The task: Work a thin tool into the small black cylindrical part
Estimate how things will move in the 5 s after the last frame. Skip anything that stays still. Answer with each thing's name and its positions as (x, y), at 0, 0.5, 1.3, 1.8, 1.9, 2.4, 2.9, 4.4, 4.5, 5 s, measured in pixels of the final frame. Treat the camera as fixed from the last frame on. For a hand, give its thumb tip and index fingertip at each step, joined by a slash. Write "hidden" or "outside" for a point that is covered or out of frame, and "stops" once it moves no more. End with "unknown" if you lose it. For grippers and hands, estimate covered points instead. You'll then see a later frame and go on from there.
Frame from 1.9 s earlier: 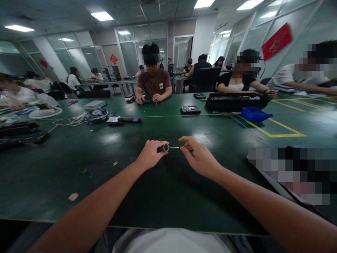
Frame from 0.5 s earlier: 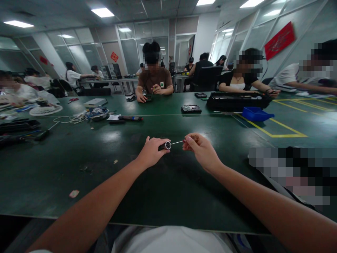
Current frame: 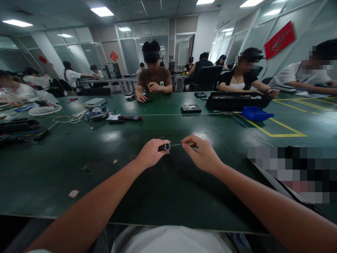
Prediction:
right hand: (183, 144)/(182, 144) (184, 145)/(179, 140) (185, 141)/(181, 136) (184, 142)/(179, 133) (184, 144)/(180, 130) (183, 144)/(179, 134) (184, 144)/(181, 133) (192, 132)/(189, 137) (191, 133)/(188, 138) (187, 138)/(185, 140)

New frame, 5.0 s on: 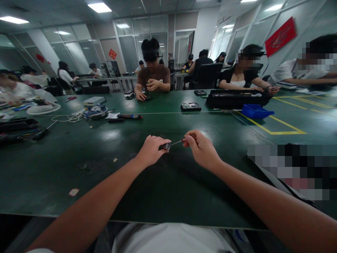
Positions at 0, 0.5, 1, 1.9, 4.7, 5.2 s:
small black cylindrical part with silver rim: (166, 146) (164, 142) (163, 144) (155, 137) hidden hidden
left hand: (168, 151)/(171, 142) (167, 147)/(168, 138) (170, 146)/(168, 142) (161, 136)/(160, 136) unknown

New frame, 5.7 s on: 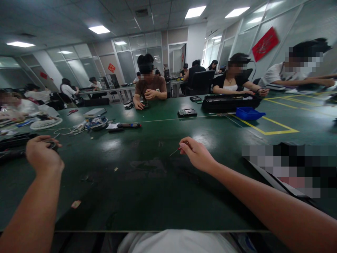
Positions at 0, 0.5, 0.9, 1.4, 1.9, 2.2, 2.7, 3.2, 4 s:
small black cylindrical part with silver rim: (53, 146) (139, 134) (158, 150) (161, 148) (162, 149) stops
left hand: (52, 143)/(49, 138) (140, 135)/(142, 127) (159, 154)/(162, 147) (164, 153)/(165, 145) (165, 153)/(167, 144) (165, 153)/(166, 144) (165, 154)/(167, 145) stops

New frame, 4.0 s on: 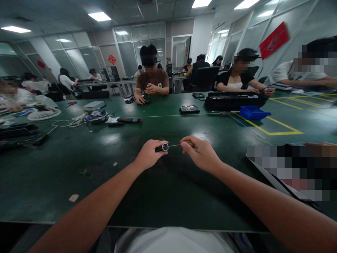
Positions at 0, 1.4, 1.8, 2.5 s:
right hand: (182, 144)/(180, 145) (184, 144)/(183, 140) (190, 133)/(188, 138) (185, 140)/(184, 141)

